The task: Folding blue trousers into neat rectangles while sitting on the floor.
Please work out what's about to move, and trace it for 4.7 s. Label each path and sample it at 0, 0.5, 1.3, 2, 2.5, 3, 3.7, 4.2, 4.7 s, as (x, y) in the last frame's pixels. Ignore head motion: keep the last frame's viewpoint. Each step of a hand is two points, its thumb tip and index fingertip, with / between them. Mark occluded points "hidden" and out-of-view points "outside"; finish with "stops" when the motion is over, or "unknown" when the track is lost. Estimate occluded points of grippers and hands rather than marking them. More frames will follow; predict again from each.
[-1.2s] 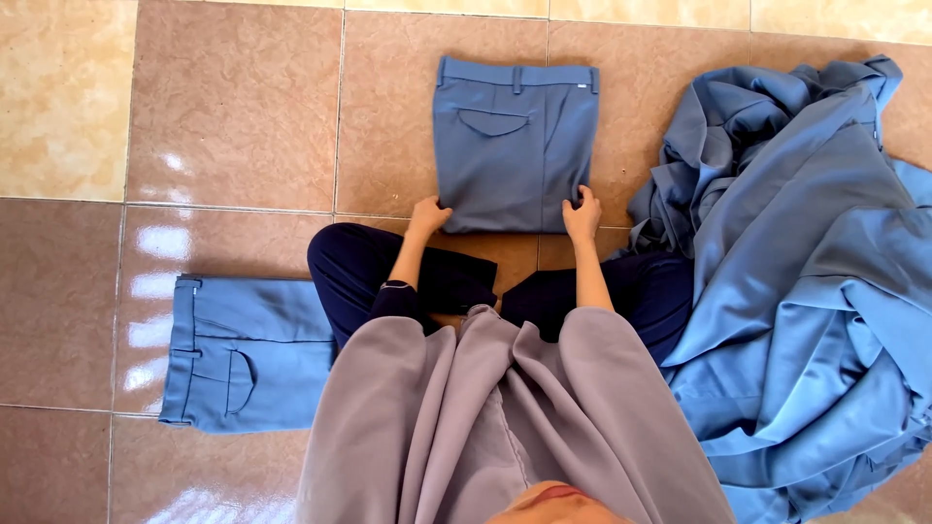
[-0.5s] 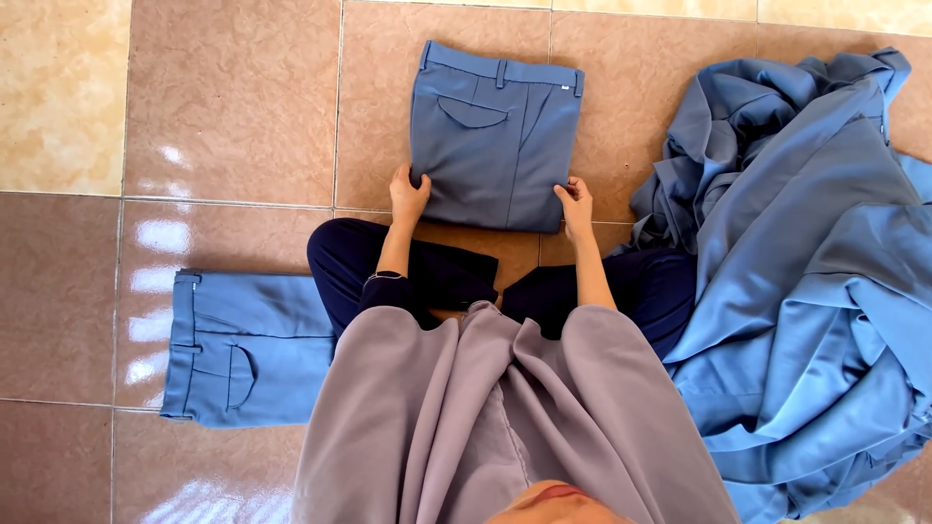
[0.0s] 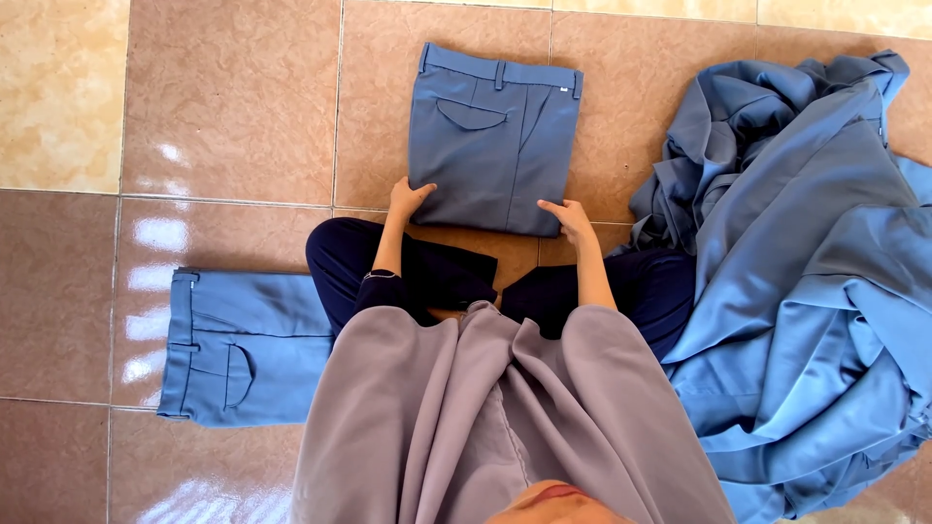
folded blue trousers: (492, 143) (492, 159) (492, 175) (497, 186) (424, 164) (176, 302) (242, 365) (235, 363) (220, 373)
left hand: (436, 184)/(417, 181) (443, 202)/(424, 199) (437, 186)/(421, 177) (431, 158)/(433, 159) (320, 178)/(334, 177) (74, 393)/(107, 392) (269, 416)/(274, 422) (235, 408)/(252, 412) (230, 413)/(197, 448)
right hand: (539, 201)/(546, 200) (541, 215)/(548, 207) (544, 210)/(550, 196) (558, 170)/(564, 168) (516, 136)/(527, 121) (266, 204)/(272, 183) (306, 287)/(291, 264) (287, 294)/(270, 268) (251, 336)/(224, 312)

